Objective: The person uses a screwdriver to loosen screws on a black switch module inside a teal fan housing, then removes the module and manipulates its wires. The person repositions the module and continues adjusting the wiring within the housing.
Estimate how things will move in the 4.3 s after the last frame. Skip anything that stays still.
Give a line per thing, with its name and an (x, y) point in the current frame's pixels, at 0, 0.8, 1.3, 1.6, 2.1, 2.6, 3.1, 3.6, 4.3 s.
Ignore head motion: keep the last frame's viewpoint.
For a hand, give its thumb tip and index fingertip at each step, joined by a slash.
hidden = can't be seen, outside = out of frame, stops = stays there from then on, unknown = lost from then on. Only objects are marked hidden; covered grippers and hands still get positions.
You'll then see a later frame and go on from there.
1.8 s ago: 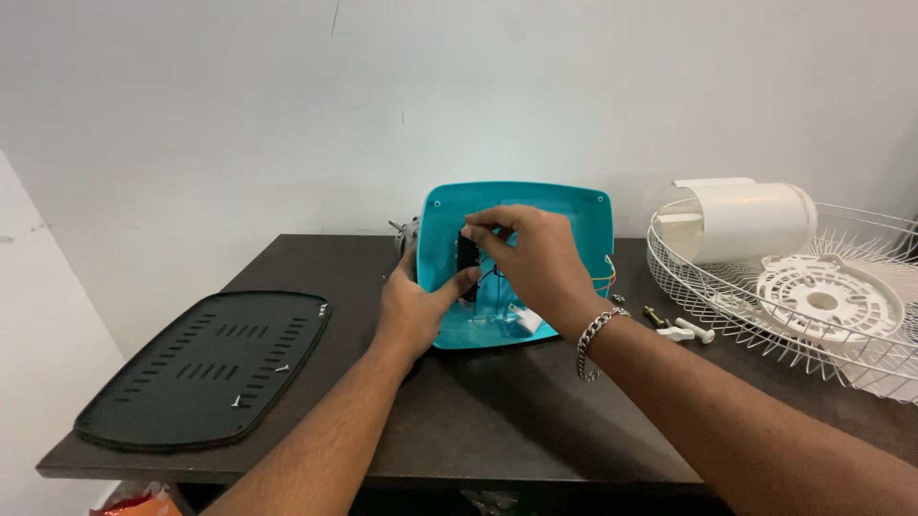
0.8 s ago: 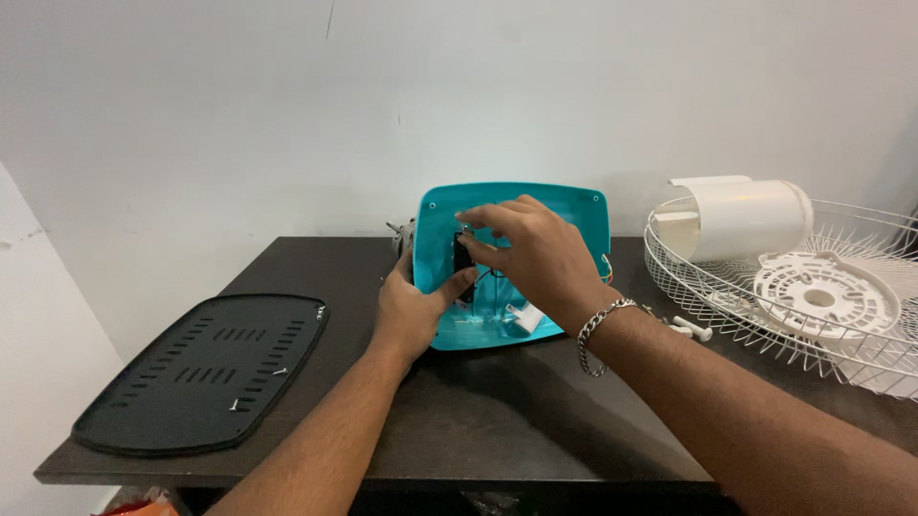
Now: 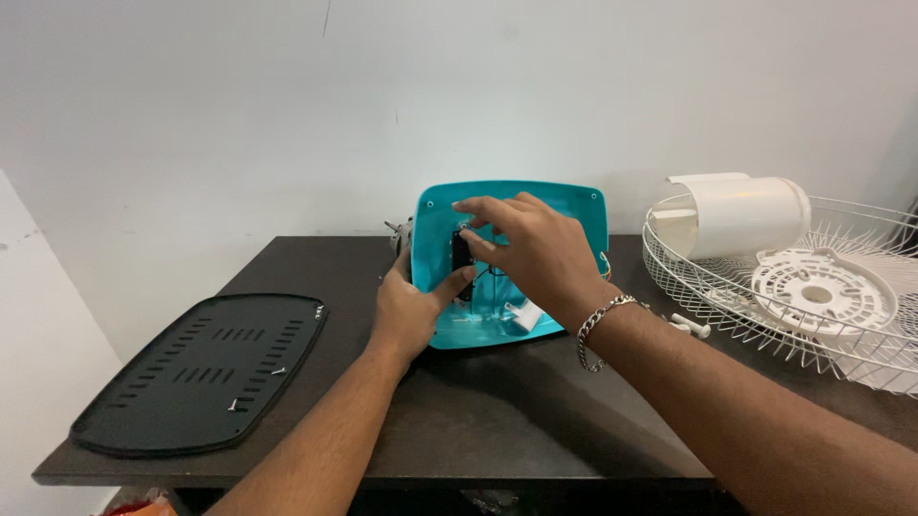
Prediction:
green-handled screwdriver: hidden hidden (614, 332) (628, 320) (561, 230) (512, 241) (512, 238) stops
left hand: (478, 271)/(449, 253) (473, 273)/(443, 253) (464, 270)/(439, 255) (463, 268)/(439, 254) (456, 257)/(425, 240) (460, 257)/(416, 214) stops
right hand: (467, 242)/(467, 216) (505, 238)/(529, 245) (608, 337)/(618, 311) (612, 315)/(622, 298) (547, 235)/(556, 221) (491, 252)/(499, 233) (493, 250)/(502, 232) (482, 244)/(489, 213) (495, 243)/(505, 231)

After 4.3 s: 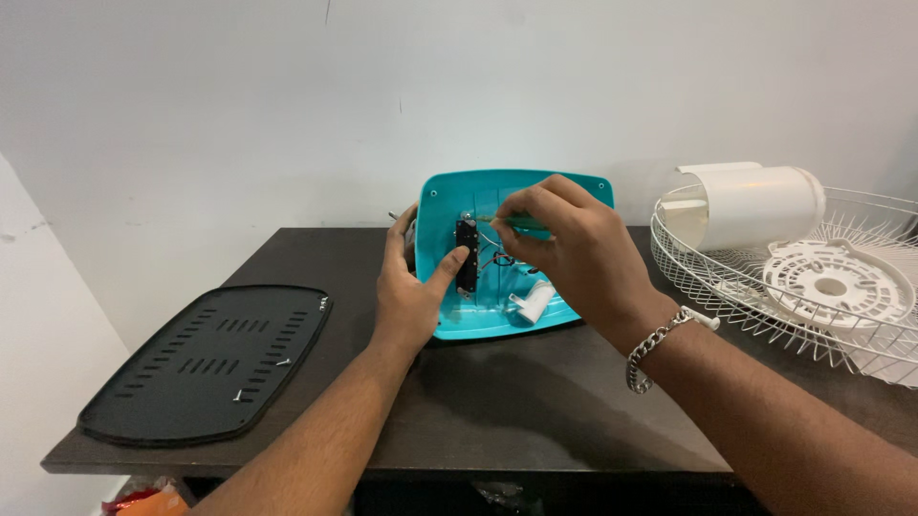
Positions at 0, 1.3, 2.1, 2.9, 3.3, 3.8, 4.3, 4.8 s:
green-handled screwdriver: (514, 224) (503, 219) (492, 223) (498, 224) (500, 228) (497, 225) (493, 217) (490, 222)
right hand: (499, 234)/(509, 221) (496, 228)/(483, 153) (492, 246)/(472, 192) (495, 251)/(481, 205) (496, 252)/(478, 212) (488, 256)/(471, 215) (507, 236)/(485, 201) (502, 249)/(481, 199)

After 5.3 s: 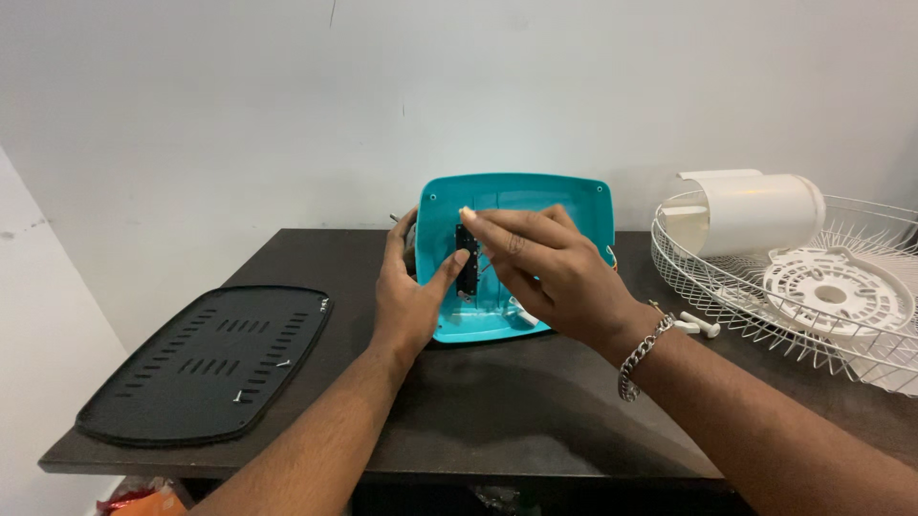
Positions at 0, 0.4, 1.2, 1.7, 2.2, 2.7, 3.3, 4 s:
green-handled screwdriver: (493, 231) (499, 227) (498, 238) (499, 229) (499, 224) (510, 220) (508, 225) (496, 249)
left hand: (463, 253)/(417, 212) (464, 254)/(416, 213) (473, 273)/(423, 209) stops
right hand: (491, 262)/(466, 223) (497, 259)/(485, 199) (492, 261)/(464, 236) (502, 252)/(472, 208) (508, 246)/(487, 193) (502, 227)/(487, 201) (501, 241)/(487, 212) (489, 265)/(490, 245)

